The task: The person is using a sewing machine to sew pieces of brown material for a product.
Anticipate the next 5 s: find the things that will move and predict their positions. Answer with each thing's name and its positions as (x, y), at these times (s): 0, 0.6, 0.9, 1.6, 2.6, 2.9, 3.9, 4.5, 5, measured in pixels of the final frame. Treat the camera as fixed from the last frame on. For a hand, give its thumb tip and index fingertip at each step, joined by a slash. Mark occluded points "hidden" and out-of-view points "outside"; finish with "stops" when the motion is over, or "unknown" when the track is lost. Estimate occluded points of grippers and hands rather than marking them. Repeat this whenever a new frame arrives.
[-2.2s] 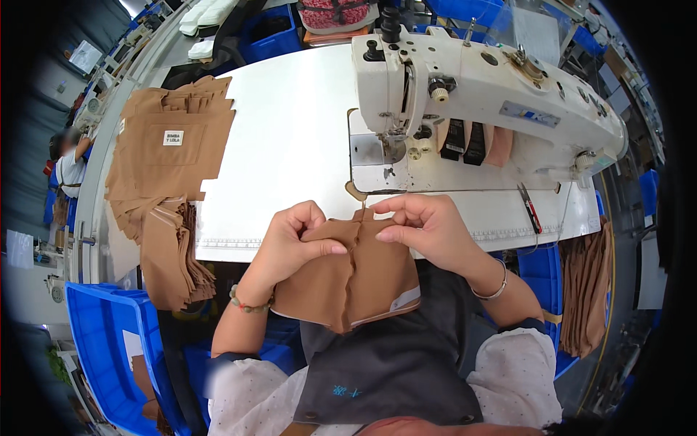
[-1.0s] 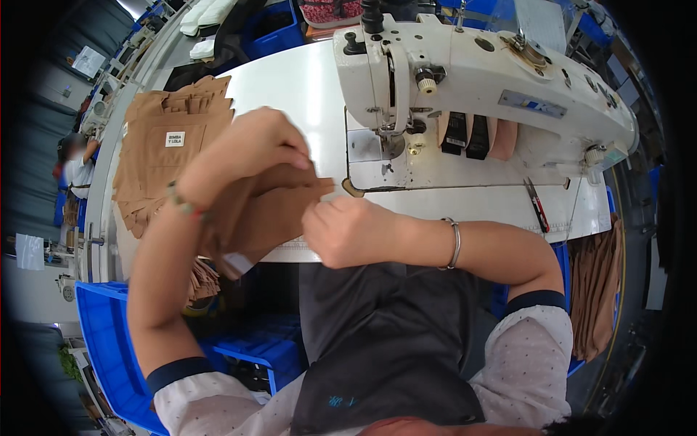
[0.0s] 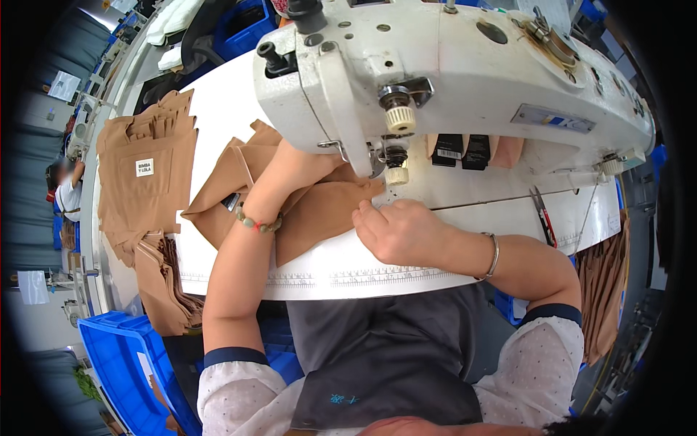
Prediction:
sewn brown fabric pouch: (300, 207) (258, 190) (266, 200) (270, 195) (262, 166) (262, 162) (292, 166) (201, 138) (257, 172)
left hand: (348, 154)/(353, 135) (341, 160)/(343, 139) (355, 214)/(358, 184) (343, 201)/(356, 173) (341, 163)/(349, 150) (340, 159)/(342, 156) (281, 103)/(281, 92) (198, 204)/(203, 187) (290, 204)/(279, 192)
right hand: (372, 229)/(370, 215) (373, 224)/(366, 209) (374, 220)/(367, 208) (375, 222)/(373, 215) (378, 196)/(372, 182) (378, 196)/(371, 183) (383, 197)/(375, 184) (376, 195)/(368, 182) (374, 189)/(372, 181)

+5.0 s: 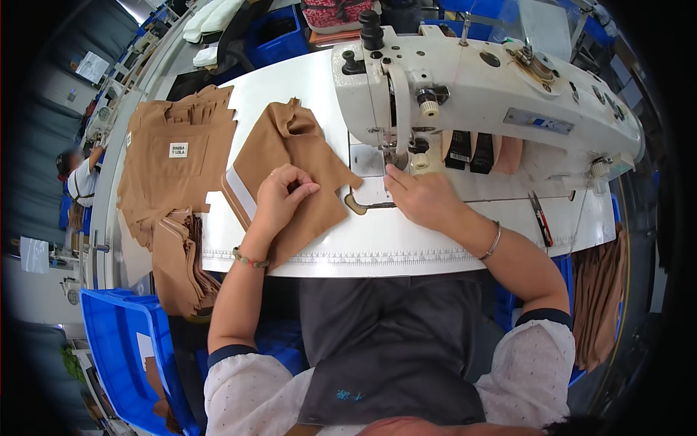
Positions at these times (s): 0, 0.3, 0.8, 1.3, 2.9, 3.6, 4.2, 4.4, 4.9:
sewn brown fabric pouch: (292, 163) (284, 176) (317, 228) (324, 245) (311, 218) (323, 206) (321, 200) (322, 209) (302, 200)
left hand: (318, 195)/(309, 184) (318, 208)/(306, 207) (314, 222)/(310, 229) (298, 224)/(280, 223) (363, 173)/(361, 169) (374, 163)/(373, 148) (378, 154)/(381, 140) (374, 164)/(373, 146) (375, 206)/(384, 182)
right hand: (395, 188)/(393, 180) (390, 202)/(386, 195) (325, 236)/(328, 223) (346, 243)/(357, 233) (373, 238)/(376, 232) (390, 227)/(390, 215) (394, 216)/(393, 205) (395, 214)/(389, 203) (393, 221)/(390, 212)

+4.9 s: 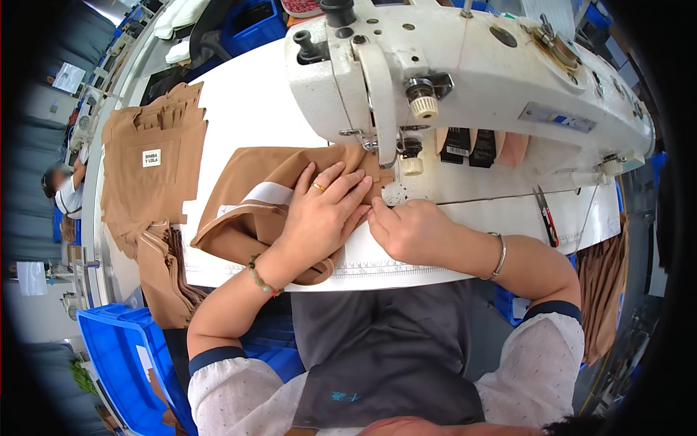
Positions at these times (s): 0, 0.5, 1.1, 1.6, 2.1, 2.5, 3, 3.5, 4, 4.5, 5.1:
sewn brown fabric pouch: (279, 207) (270, 186) (265, 173) (264, 177) (259, 214) (267, 230) (235, 237) (339, 228) (358, 226) (618, 283) (608, 298)
left hand: (360, 207)/(368, 180) (360, 172)/(363, 152) (357, 150)/(357, 142) (358, 154)/(354, 151) (322, 181)/(325, 154) (184, 253)/(172, 235) (180, 237)/(184, 219) (219, 216)/(224, 214) (249, 208)/(232, 196) (237, 208)/(227, 200) (238, 205)/(233, 203)
right hand: (382, 223)/(377, 213) (383, 201)/(381, 189) (386, 197)/(379, 182) (387, 196)/(380, 181) (377, 199)/(376, 193) (352, 224)/(336, 217) (317, 205)/(314, 196) (474, 208)/(479, 205) (334, 291)/(320, 255) (622, 339)/(636, 311) (606, 277)/(621, 263)

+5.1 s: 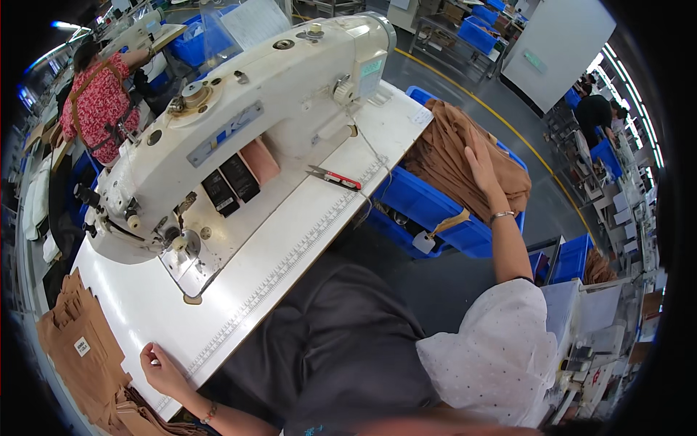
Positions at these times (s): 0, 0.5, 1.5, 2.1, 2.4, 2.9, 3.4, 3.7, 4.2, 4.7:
brown fabric panel with white label: (82, 352) (82, 352) (161, 332) (171, 332) (177, 328) (162, 309) (129, 313) (134, 322) stops
brown fabric panel with white stripe: (142, 423) (142, 423) (142, 423) outside (134, 431) (187, 355) (179, 342) (182, 347) (175, 340) (164, 339)
left hand: (152, 346)/(150, 347) (159, 352)/(156, 350) (211, 342)/(206, 340) (138, 420)/(146, 423) (127, 360)/(131, 360) (193, 310)/(180, 317) (187, 283)/(172, 285) (191, 293)/(179, 297) (187, 289)/(175, 296) (188, 280)/(184, 275)
right hand: (459, 150)/(464, 128) (425, 154)/(427, 143) (224, 322)/(200, 313) (226, 331)/(201, 315) (227, 337)/(197, 318) (222, 347)/(191, 324) (224, 350)/(195, 334) (238, 314)/(232, 304) (200, 279)/(208, 278) (198, 274)/(202, 278)

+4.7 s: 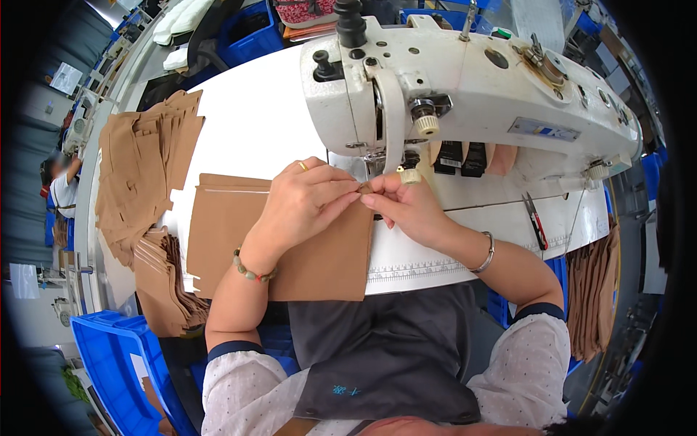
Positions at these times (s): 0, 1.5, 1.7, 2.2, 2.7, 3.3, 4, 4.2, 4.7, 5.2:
brown fabric panel with white label: (237, 181) (243, 180) (243, 180) (243, 180) (243, 180) (244, 180) (219, 204) hidden hidden hidden
brown fabric panel with white stripe: (285, 242) (289, 245) (290, 245) (289, 247) (287, 245) (288, 243) (288, 265) (272, 283) (276, 262) (285, 238)
left hand: (350, 195)/(352, 188) (353, 201)/(348, 205) (352, 200)/(345, 202) (353, 205)/(345, 207) (352, 201)/(347, 198) (354, 201)/(353, 197) (313, 180)/(310, 180) (231, 184)/(234, 186) (348, 181)/(347, 178) (354, 175)/(351, 173)
right hand: (364, 197)/(361, 202) (367, 207)/(356, 205) (367, 208)/(357, 208) (366, 206)/(362, 210) (364, 205)/(359, 206) (365, 207)/(362, 210) (361, 263)/(361, 266) (321, 271)/(332, 275) (350, 274)/(362, 284) (378, 201)/(367, 192)

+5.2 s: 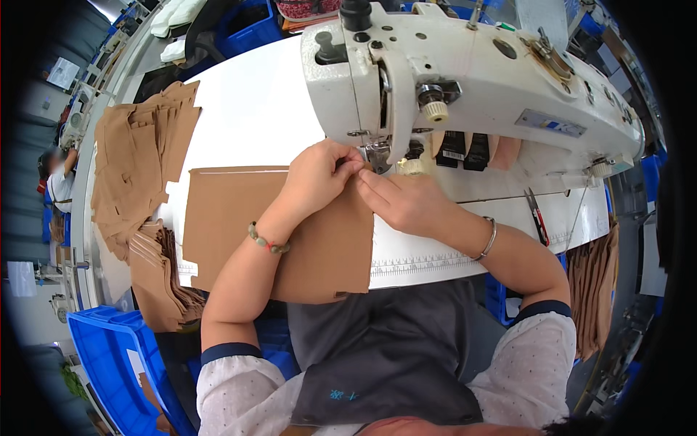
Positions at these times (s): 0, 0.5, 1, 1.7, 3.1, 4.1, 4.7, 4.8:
brown fabric panel with white stripe: (281, 231) (282, 229) (283, 231) (291, 227) (292, 230) (290, 218) (281, 217) (279, 215)
left hand: (352, 167)/(349, 165) (358, 168)/(355, 168) (354, 166)/(347, 166) (362, 155)/(363, 141) (351, 169)/(329, 166) (295, 154)/(283, 149) (356, 202)/(367, 177) (357, 202)/(367, 176)
right hand: (377, 193)/(366, 184) (380, 196)/(374, 184) (384, 196)/(375, 183) (387, 187)/(375, 173) (385, 228)/(384, 218) (382, 233)/(374, 215) (377, 230)/(383, 224) (380, 229)/(379, 220)

